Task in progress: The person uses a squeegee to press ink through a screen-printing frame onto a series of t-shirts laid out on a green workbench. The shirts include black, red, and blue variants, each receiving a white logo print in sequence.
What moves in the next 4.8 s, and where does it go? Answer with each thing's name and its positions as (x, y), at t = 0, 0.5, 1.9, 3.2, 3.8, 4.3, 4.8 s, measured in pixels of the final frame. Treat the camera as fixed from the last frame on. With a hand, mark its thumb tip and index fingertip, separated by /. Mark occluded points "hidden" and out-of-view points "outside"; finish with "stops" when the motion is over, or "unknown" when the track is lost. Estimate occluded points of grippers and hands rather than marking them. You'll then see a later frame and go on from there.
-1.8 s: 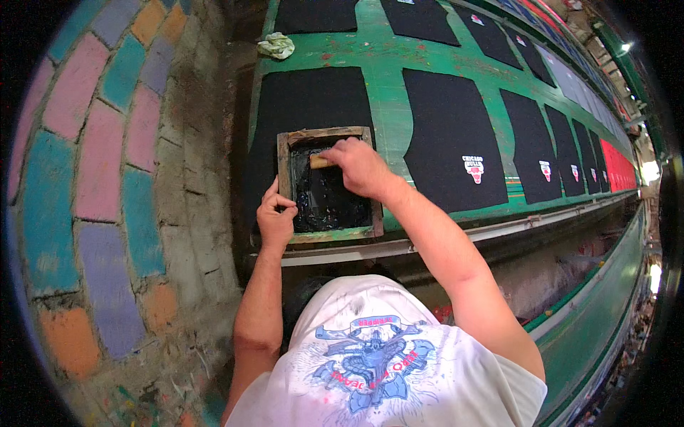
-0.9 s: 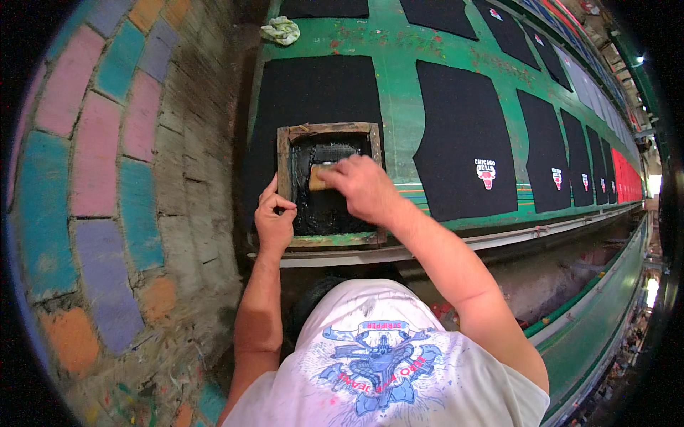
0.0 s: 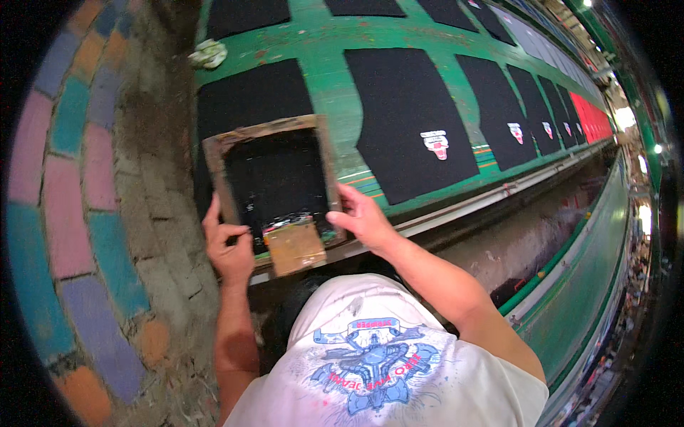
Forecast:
wooden screen-printing frame: (278, 190) (371, 153) (429, 154) (427, 154) stops
small wooden squeegee: (295, 247) (406, 210) (451, 193) (449, 193) (458, 189) (450, 178) (447, 160)
left hand: (241, 231)/(241, 232) (330, 199)/(332, 184) (400, 183)/(401, 179) (396, 184)/(398, 181) (398, 178)/(399, 174) stops
right hand: (326, 216)/(328, 184) (425, 187)/(420, 157) (463, 178)/(460, 157) (461, 179)/(459, 158) (467, 192)/(469, 171) (460, 176)/(451, 171) (457, 164)/(446, 158)

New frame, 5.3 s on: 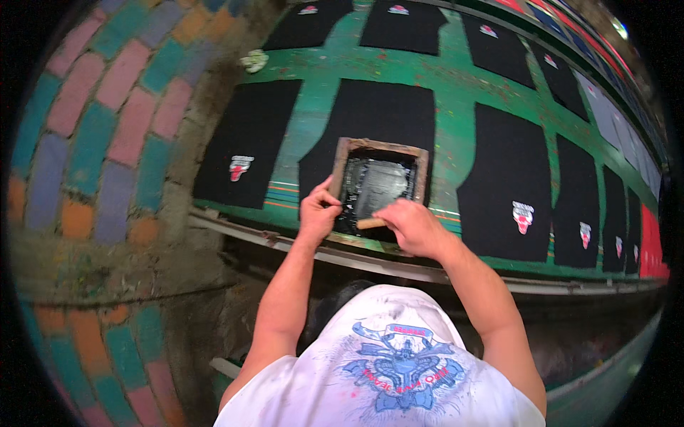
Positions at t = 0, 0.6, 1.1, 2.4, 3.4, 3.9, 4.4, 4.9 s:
wooden screen-printing frame: (378, 193) (378, 199) (377, 196) (513, 223) (513, 221) (518, 222) (510, 220) (509, 222)
small wooden squeegee: (374, 223) (370, 216) (370, 241) (511, 268) (510, 263) (514, 262) (525, 244) (523, 223)
left hand: (338, 209)/(336, 206) (337, 213)/(338, 211) (338, 212)/(338, 210) (484, 238)/(486, 239) (482, 234)/(484, 233) stops
right hand: (391, 224)/(377, 216) (381, 230)/(369, 215) (405, 240)/(419, 213) (536, 259)/(539, 242) (534, 254)/(538, 238) (538, 257)/(546, 240) (531, 246)/(523, 240) (527, 231)/(520, 219)

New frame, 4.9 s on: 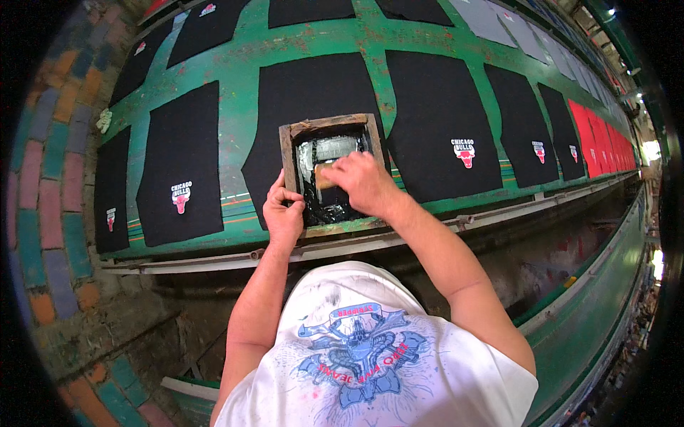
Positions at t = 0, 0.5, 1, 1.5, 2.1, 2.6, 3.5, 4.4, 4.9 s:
wooden screen-printing frame: (335, 175) (334, 173) (328, 169) (232, 234) (253, 234) (374, 174) (457, 165) stops
small wooden squeegee: (331, 175) (341, 223) (344, 228) (257, 292) (270, 295) (385, 244) (471, 207) (476, 204) (474, 195)
left hand: (300, 203)/(299, 201) (298, 201)/(298, 201) (288, 210)/(289, 209) (184, 278)/(195, 274) (214, 271)/(212, 270) (314, 224)/(315, 204) (431, 189)/(433, 183) (431, 188)/(433, 184) (433, 187)/(427, 165)
right hand: (346, 182)/(327, 172) (350, 233)/(345, 209) (373, 197)/(380, 164) (294, 268)/(279, 211) (313, 281)/(307, 227) (425, 230)/(428, 180) (489, 192)/(488, 171) (494, 194)/(497, 171) (489, 199)/(481, 186)

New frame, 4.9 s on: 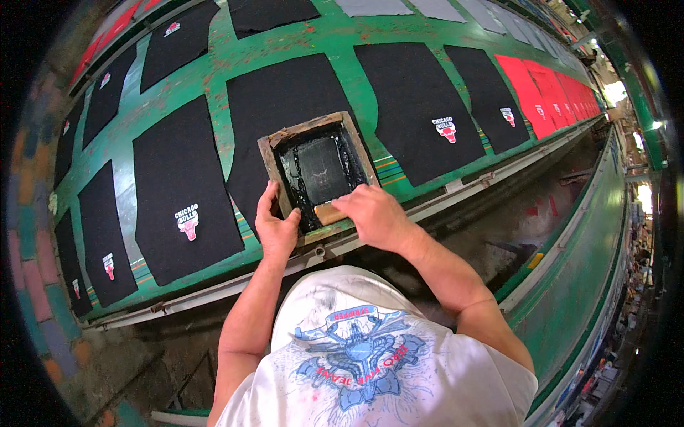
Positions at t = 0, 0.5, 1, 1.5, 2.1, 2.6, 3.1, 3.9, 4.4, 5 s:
wooden screen-printing frame: (321, 175) (317, 180) (320, 178) (320, 176) (318, 174) (320, 174) (347, 146) (445, 134) (442, 136) (438, 138)
small wooden squeegee: (335, 211) (358, 149) (317, 150) (310, 158) (335, 219) (342, 220) (362, 201) (458, 172) (455, 174) (465, 168)
left hand: (295, 209)/(282, 188) (286, 207)/(285, 183) (289, 205)/(285, 181) (278, 208)/(277, 185) (284, 203)/(271, 181) (290, 210)/(289, 193) (304, 186)/(307, 170) (421, 160)/(423, 152) stops
right hand: (352, 213)/(338, 202) (358, 161)/(365, 150) (325, 158)/(316, 143) (328, 158)/(309, 155) (351, 229)/(334, 218) (370, 206)/(369, 172) (400, 193)/(395, 162) (486, 157)/(475, 147) (482, 159)/(474, 149) (477, 174)/(474, 159)

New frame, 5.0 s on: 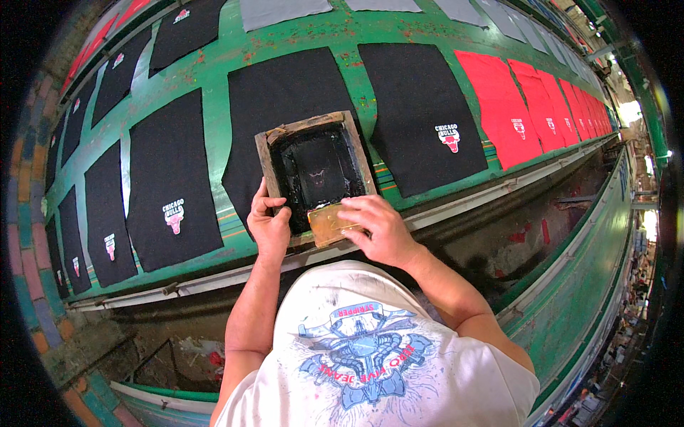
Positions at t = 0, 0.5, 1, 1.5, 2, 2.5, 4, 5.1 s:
wooden screen-printing frame: (316, 177) (316, 176) (318, 177) (320, 177) (316, 177) (314, 177) (290, 215) (450, 145)
small wooden squeegee: (333, 223) (327, 214) (329, 218) (315, 142) (322, 212) (329, 228) (311, 284) (466, 189)
left hand: (286, 209)/(284, 205) (286, 209)/(282, 206) (287, 207)/(285, 207) (287, 207)/(286, 207) (284, 208)/(284, 207) (283, 209)/(283, 210) (247, 271)/(241, 259) (428, 174)/(432, 170)
right hand: (349, 232)/(343, 214) (343, 221)/(329, 211) (350, 221)/(333, 213) (332, 142)/(316, 138) (336, 216)/(318, 209) (359, 197)/(366, 164) (367, 264)/(349, 226) (488, 177)/(482, 153)

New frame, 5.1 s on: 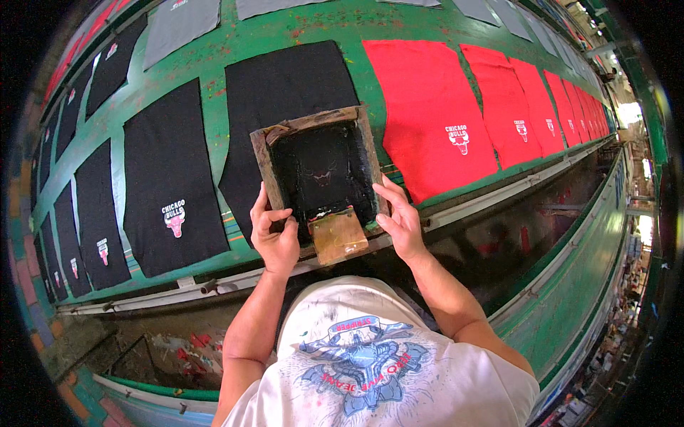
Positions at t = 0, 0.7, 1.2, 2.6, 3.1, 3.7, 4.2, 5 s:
wooden screen-printing frame: (320, 180) (321, 180) (322, 180) (320, 179) (321, 177) (231, 247) (233, 280) (363, 208)
small wooden squeegee: (338, 236) (337, 231) (335, 231) (331, 223) (339, 235) (264, 311) (267, 335) (379, 277)
left hand: (289, 218)/(289, 215) (288, 212)/(287, 212) (289, 212)/(289, 213) (289, 213)/(288, 213) (289, 217)/(288, 218) (196, 299)/(197, 304) (204, 319)/(208, 322) (302, 268)/(301, 256)
right hand: (377, 219)/(376, 185) (377, 210)/(381, 181) (352, 244)/(338, 234) (345, 234)/(328, 223) (368, 212)/(376, 178) (319, 296)/(289, 262) (321, 331)/(291, 298) (443, 266)/(422, 229)

